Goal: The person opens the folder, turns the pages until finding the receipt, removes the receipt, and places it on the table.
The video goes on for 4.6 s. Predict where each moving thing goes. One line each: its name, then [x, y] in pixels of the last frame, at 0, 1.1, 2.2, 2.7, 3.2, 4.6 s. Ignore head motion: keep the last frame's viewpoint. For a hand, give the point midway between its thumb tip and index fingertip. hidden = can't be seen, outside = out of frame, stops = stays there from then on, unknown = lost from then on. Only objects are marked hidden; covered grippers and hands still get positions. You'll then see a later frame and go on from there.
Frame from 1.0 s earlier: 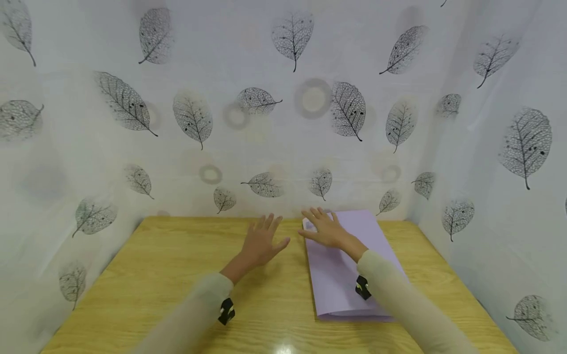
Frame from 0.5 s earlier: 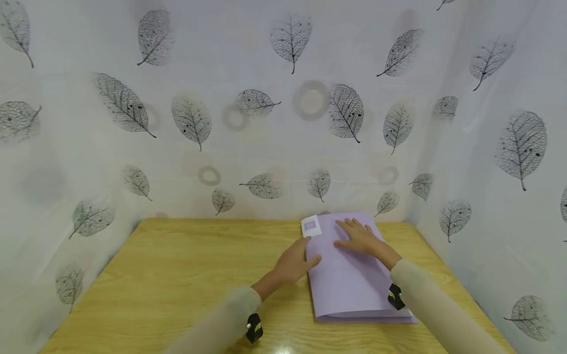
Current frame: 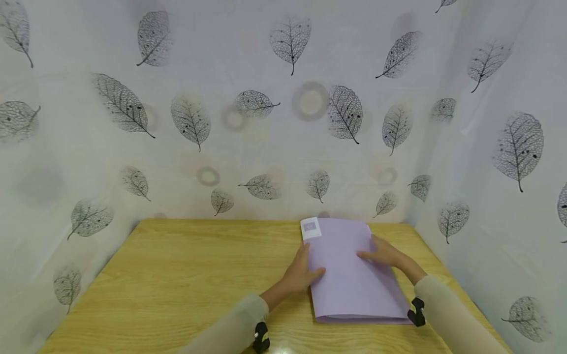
purple folder: [353, 269] [341, 269] [297, 263] [272, 261] [263, 263] [263, 262]
left hand: [314, 255] [306, 254] [259, 251] [236, 251] [228, 255] [276, 292]
right hand: [365, 245] [367, 251] [323, 244] [306, 243] [299, 246] [305, 264]

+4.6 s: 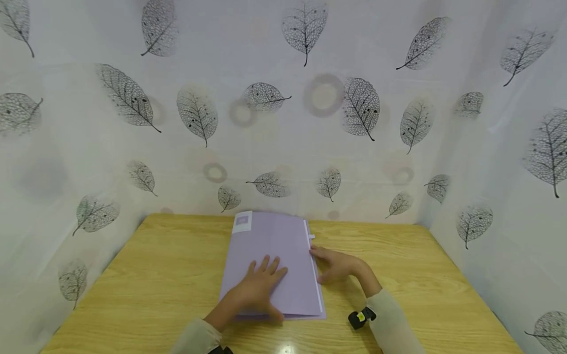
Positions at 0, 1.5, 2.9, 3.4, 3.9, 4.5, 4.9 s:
purple folder: [271, 265] [269, 260] [226, 265] [221, 267] [221, 269] [221, 267] [218, 263]
left hand: [284, 296] [301, 264] [154, 247] [176, 268] [198, 268] [221, 262] [249, 272]

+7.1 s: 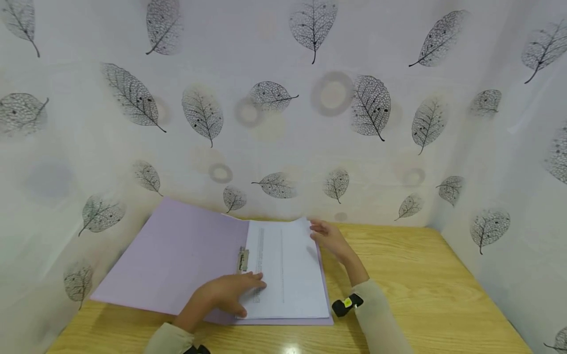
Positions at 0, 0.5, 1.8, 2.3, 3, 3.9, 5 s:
white sheet with printed table: [283, 267] [283, 266] [281, 265] [278, 263] [275, 262] [263, 263] [256, 262]
left hand: [253, 304] [254, 304] [255, 303] [258, 290] [273, 240] [259, 253] [261, 261]
right hand: [311, 228] [313, 229] [288, 245] [281, 243] [277, 240] [274, 239] [301, 232]

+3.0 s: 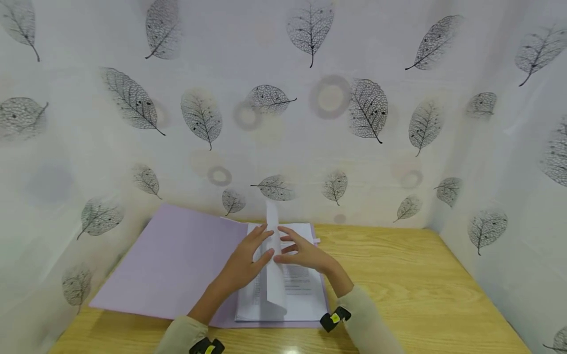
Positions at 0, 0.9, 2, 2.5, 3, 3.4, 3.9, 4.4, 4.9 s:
white sheet with printed table: [274, 264] [262, 264] [254, 264] [246, 262] [234, 262] [220, 264] [214, 266] stops
white sheet with text paragraphs: [299, 278] [299, 278] [299, 278] [299, 278] [299, 278] [283, 269] stops
left hand: [272, 242] [258, 255] [260, 263] [258, 265] [251, 268] [244, 269] [238, 271] stops
right hand: [276, 242] [273, 241] [300, 234] [306, 237] [306, 238] [307, 235] [311, 229] [310, 232] [299, 242]

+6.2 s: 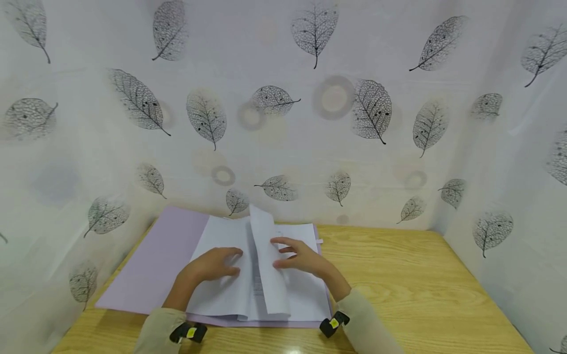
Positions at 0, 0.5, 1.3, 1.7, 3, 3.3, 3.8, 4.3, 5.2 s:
white sheet with text paragraphs: [270, 263] [263, 262] [248, 266] [226, 264] [219, 265] stops
white sheet with printed table: [300, 278] [300, 278] [300, 278] [300, 278] [300, 278] [300, 278] [288, 267] stops
left hand: [240, 265] [244, 230] [248, 263] [250, 265] [243, 274] stops
right hand: [271, 253] [267, 251] [264, 252] [261, 257] [307, 234] [310, 236] [310, 242] [310, 240] [312, 232]

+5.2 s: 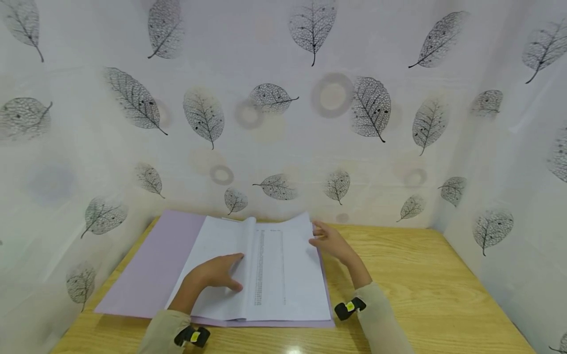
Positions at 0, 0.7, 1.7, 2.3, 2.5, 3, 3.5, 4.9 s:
white sheet with printed table: [284, 268] [283, 267] [284, 266] [277, 265] [276, 264] [273, 264] [270, 263] [236, 265]
right hand: [311, 231] [307, 236] [286, 244] [279, 249] [277, 251] [276, 253] [275, 250] [279, 250]

